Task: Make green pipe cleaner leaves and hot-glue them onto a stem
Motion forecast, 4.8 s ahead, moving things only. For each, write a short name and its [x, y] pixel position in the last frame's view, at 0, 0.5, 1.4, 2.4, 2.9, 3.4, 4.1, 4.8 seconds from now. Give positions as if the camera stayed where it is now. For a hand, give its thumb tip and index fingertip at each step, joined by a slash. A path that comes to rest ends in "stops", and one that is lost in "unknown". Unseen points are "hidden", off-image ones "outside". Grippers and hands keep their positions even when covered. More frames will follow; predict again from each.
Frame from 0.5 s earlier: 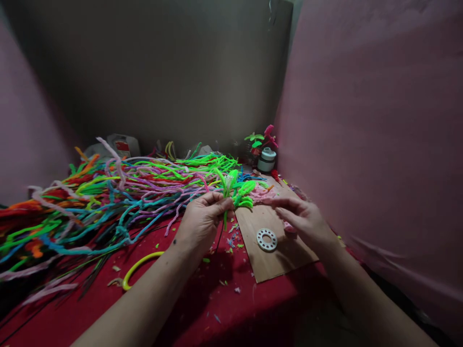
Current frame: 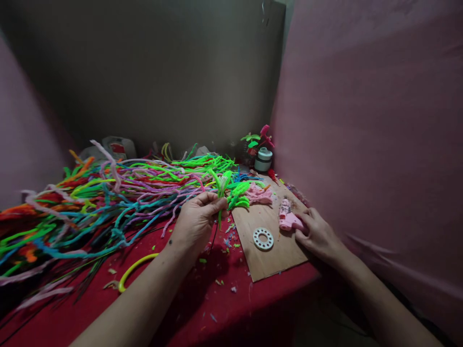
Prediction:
stem with green pipe cleaner leaves and pink bud: [221, 188] [212, 182] [196, 177] [198, 176] [198, 177] [196, 176] [199, 174] [217, 184]
green pipe cleaner leaf: [240, 189] [231, 180] [214, 174] [214, 174] [216, 174] [217, 176] [218, 173] [237, 185]
pink hot glue gun: [289, 219] [300, 203] [247, 197] [247, 198] [245, 198] [272, 209] [292, 217] [290, 225]
left hand: [230, 200]/[220, 203] [220, 192]/[211, 199] [206, 185]/[197, 192] [210, 186]/[200, 192] [209, 186]/[200, 193] [205, 185]/[198, 191] [210, 186]/[199, 190] [226, 198]/[218, 201]
right hand: [299, 228]/[290, 215] [294, 214]/[282, 202] [247, 212]/[240, 204] [246, 211]/[235, 201] [245, 212]/[235, 197] unknown

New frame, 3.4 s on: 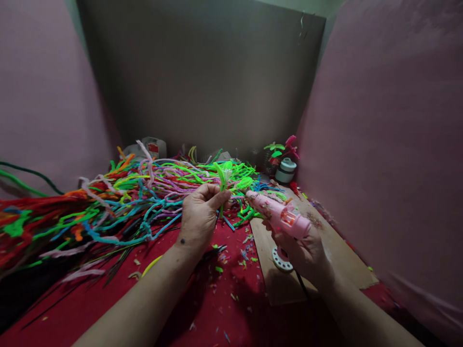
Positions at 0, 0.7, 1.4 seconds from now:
stem with green pipe cleaner leaves and pink bud: [224, 181] [228, 179] [245, 192]
green pipe cleaner leaf: [244, 183] [246, 181] [267, 196]
pink hot glue gun: [301, 226] [319, 237] [328, 250]
left hand: [232, 191]/[224, 196] [238, 193]/[226, 196] [254, 208]/[244, 209]

